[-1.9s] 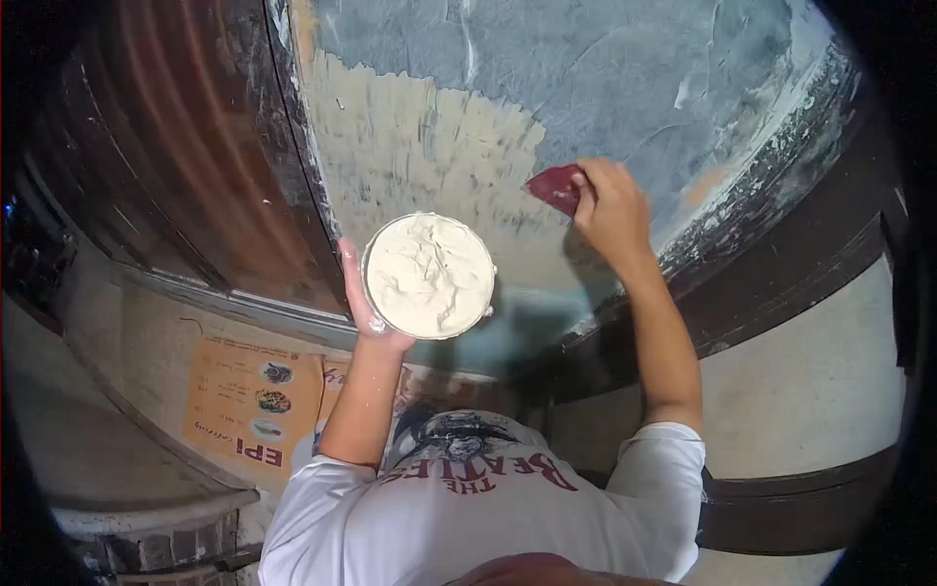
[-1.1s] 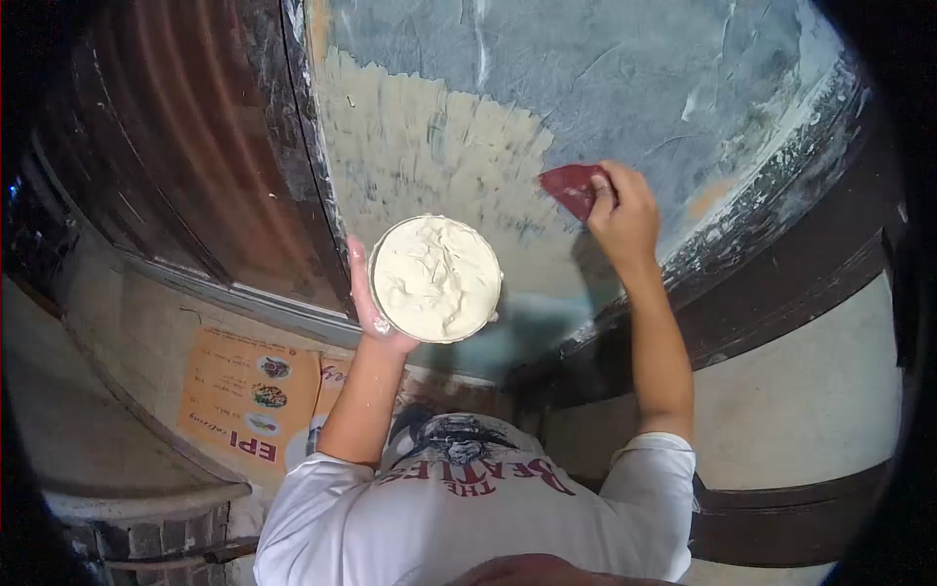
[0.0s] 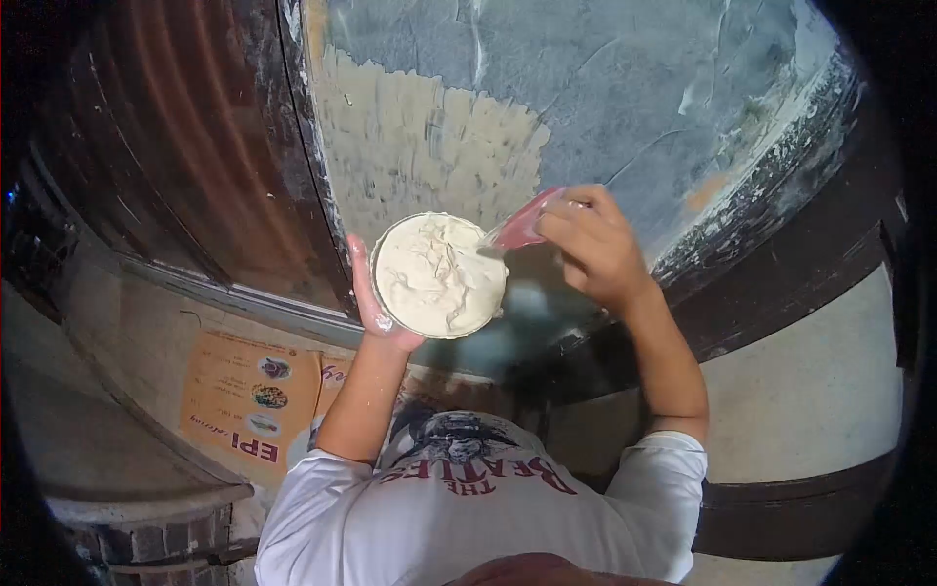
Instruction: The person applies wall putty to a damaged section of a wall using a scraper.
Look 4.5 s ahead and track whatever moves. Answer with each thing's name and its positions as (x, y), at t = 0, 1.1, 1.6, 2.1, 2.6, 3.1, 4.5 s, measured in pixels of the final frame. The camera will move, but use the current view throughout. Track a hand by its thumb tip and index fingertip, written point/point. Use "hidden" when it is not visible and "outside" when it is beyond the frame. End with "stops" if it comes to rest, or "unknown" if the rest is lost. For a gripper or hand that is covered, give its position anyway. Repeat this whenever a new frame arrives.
round tub of white putty: (439, 275) (465, 301) (452, 292) (441, 282) (430, 272) (427, 274) (407, 297)
red plastic scraper: (527, 224) (523, 238) (596, 183) (592, 156) (596, 147) (587, 161) (551, 204)
left hand: (348, 236)/(437, 217) (371, 248)/(467, 234) (360, 247)/(453, 228) unknown
right hand: (567, 238)/(543, 222) (557, 258)/(540, 240) (626, 181)/(624, 165) (621, 150)/(621, 138) (628, 135)/(630, 121) (618, 147)/(620, 132) (582, 165)/(576, 159)

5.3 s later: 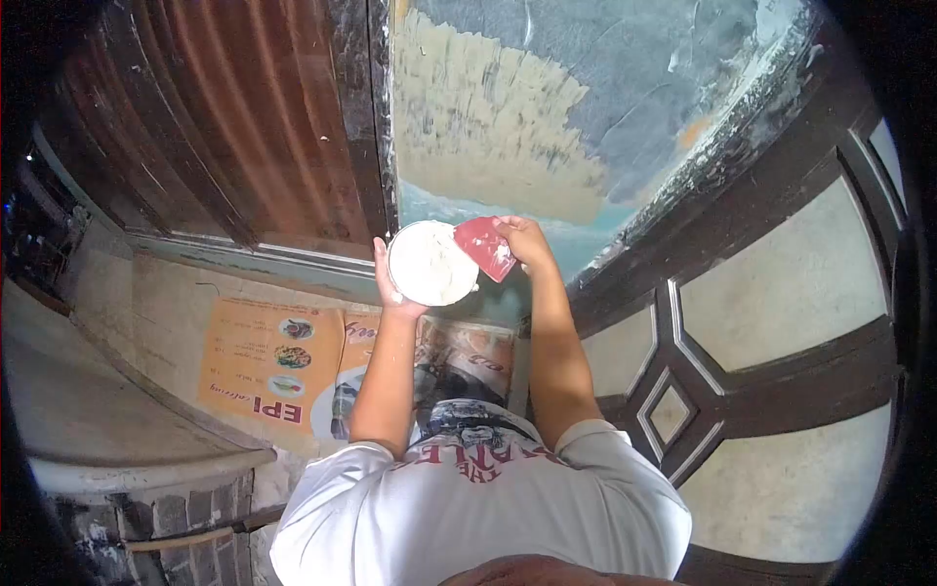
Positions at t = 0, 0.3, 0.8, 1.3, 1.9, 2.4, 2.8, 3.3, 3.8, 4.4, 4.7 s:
round tub of white putty: (432, 264) (417, 284) (415, 284) (426, 269) (450, 255) (469, 250) (482, 242) (509, 236) (511, 230) (492, 212) (483, 202)
red plastic scraper: (486, 245) (485, 246) (493, 262) (468, 245) (484, 232) (502, 218) (525, 208) (548, 213) (558, 202) (537, 166) (531, 167)
left hand: (375, 239)/(427, 226) (361, 263)/(412, 249) (354, 263)/(404, 247) (369, 250)/(419, 236) (397, 232)/(449, 222) (415, 226)/(465, 216) (424, 223)/(481, 208) (451, 216)/(503, 201) (454, 212)/(504, 196) unknown
right hand: (494, 222)/(489, 224) (497, 238)/(493, 239) (506, 247)/(506, 242) (486, 249)/(473, 241) (495, 236)/(486, 234) (512, 226)/(505, 220) (544, 219)/(538, 208) (557, 222)/(552, 214) (574, 213)/(569, 203) (544, 181)/(537, 173) (545, 180)/(539, 171)

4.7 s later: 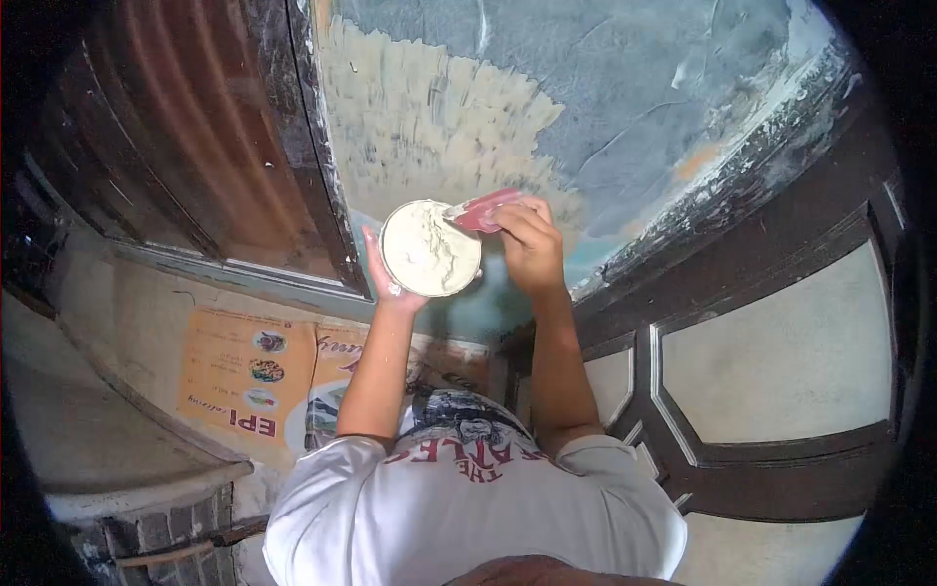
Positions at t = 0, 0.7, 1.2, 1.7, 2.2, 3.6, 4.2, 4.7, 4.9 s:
round tub of white putty: (430, 249) (429, 264) (428, 262) (426, 261) (426, 264) (441, 272) stops
red plastic scraper: (485, 211) (573, 164) (575, 155) (578, 149) (575, 156) (480, 225) (485, 227) (550, 184) (595, 144)
left hand: (362, 226)/(426, 206) (361, 240)/(425, 224) (361, 239)/(421, 222) (360, 239)/(422, 222) (361, 241)/(423, 224) (366, 240)/(432, 222) (370, 242)/(438, 223) stops
right hand: (502, 227)/(494, 218) (591, 154)/(599, 145) (593, 147)/(600, 138) (598, 141)/(601, 134) (594, 144)/(601, 135) (497, 237)/(488, 226) (502, 243)/(493, 232) (570, 189)/(570, 176) (613, 130)/(619, 121)

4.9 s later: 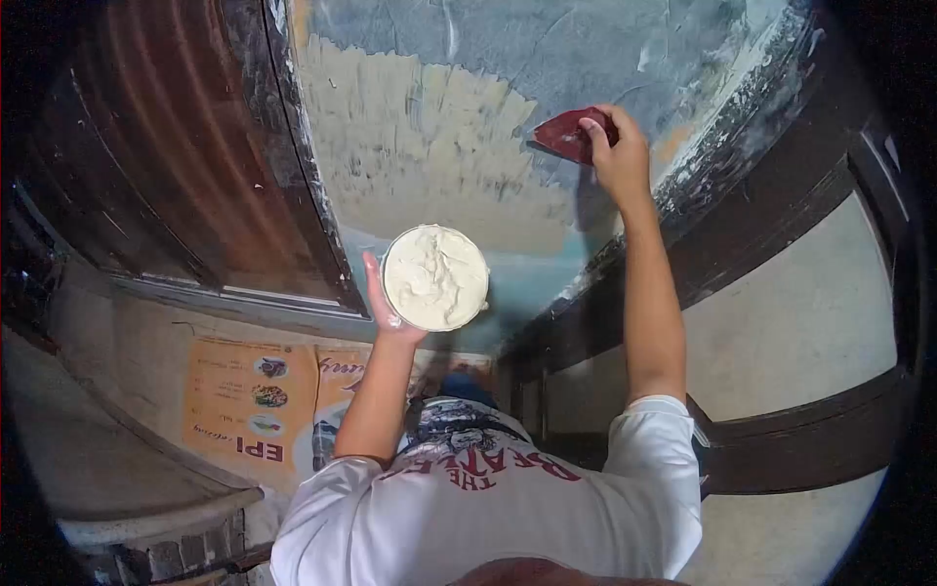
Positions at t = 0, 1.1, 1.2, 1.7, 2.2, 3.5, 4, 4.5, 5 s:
round tub of white putty: (435, 278) (426, 270) (426, 270) (423, 272) hidden (427, 275) (421, 269) (413, 264) (408, 267)
red plastic scraper: (570, 135) (551, 134) (565, 123) (565, 123) (547, 143) (453, 212) (565, 136) (564, 171) (557, 170)
right hand: (585, 120)/(591, 110) (563, 124)/(570, 115) (581, 109)/(589, 102) (584, 107)/(592, 100) (561, 129)/(566, 122) (473, 242)/(460, 230) (587, 138)/(585, 124) (579, 163)/(583, 154) (571, 161)/(576, 152)

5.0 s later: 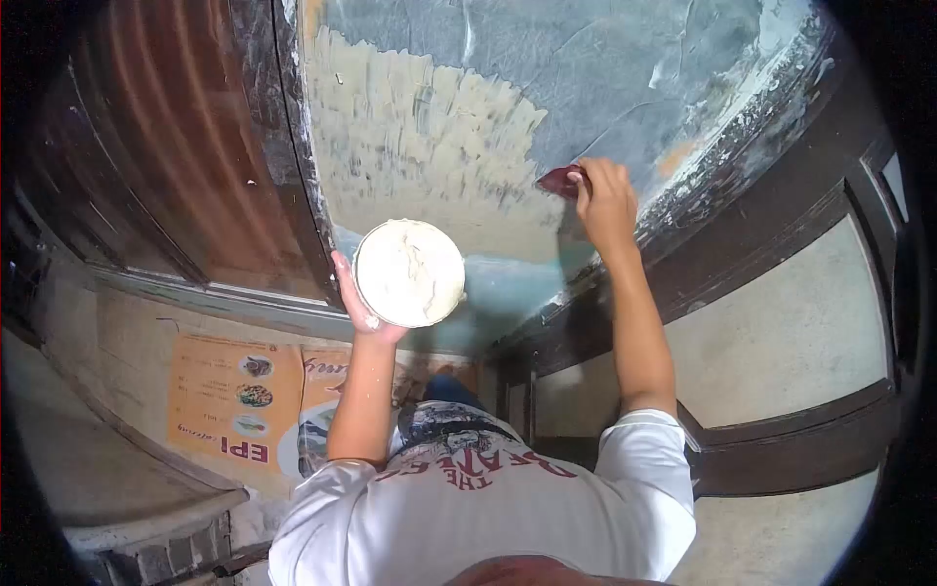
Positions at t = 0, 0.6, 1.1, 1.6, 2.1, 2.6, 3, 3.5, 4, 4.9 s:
red plastic scraper: (562, 180) (571, 165) (581, 155) (466, 239) (456, 235) (461, 237) (562, 115) (568, 144) stops
left hand: (331, 254)/(398, 227) (329, 261)/(391, 233) (336, 261)/(403, 234) (346, 255)/(414, 230) (346, 253)/(414, 230) (345, 254)/(412, 230) (350, 255)/(415, 234) (348, 257)/(413, 235) (348, 258)/(408, 235) (342, 264)/(406, 240)
right hand: (576, 172)/(582, 163) (583, 161)/(588, 153) (598, 148)/(603, 138) (488, 248)/(472, 237) (467, 257)/(457, 247) (486, 257)/(470, 247) (585, 124)/(586, 105) (583, 136)/(588, 125) (587, 136)/(594, 125) (583, 140)/(588, 130)

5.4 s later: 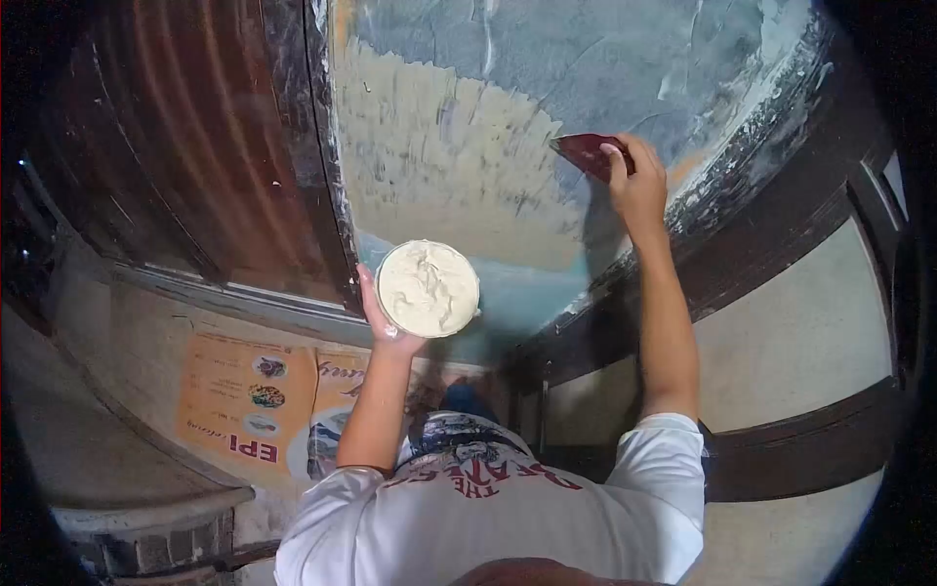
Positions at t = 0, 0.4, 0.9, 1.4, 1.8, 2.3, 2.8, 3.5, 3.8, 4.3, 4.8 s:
round tub of white putty: (427, 289) (427, 289) (430, 291) (433, 296) (445, 297) (435, 287) (434, 278) (432, 278) (428, 277) (435, 279) (455, 275)
red plastic scraper: (589, 154) (592, 151) (473, 240) (467, 244) (468, 243) (599, 144) (586, 150) (610, 127) (587, 156) (517, 209) (498, 214)
left hand: (356, 267)/(418, 246) (355, 265)/(416, 244) (356, 263)/(422, 241) (361, 267)/(425, 246) (375, 267)/(437, 248) (366, 261)/(424, 242) (369, 251)/(429, 233) (365, 253)/(427, 234) (359, 253)/(419, 234) (361, 251)/(423, 229) (374, 239)/(450, 217)
right hand: (607, 150)/(611, 140) (610, 151)/(610, 142) (493, 265)/(479, 255) (477, 273)/(460, 267) (480, 276)/(465, 267) (619, 140)/(619, 123) (603, 142)/(606, 133) (630, 117)/(632, 110) (606, 145)/(609, 135) (557, 226)/(533, 211) (520, 257)/(500, 240)

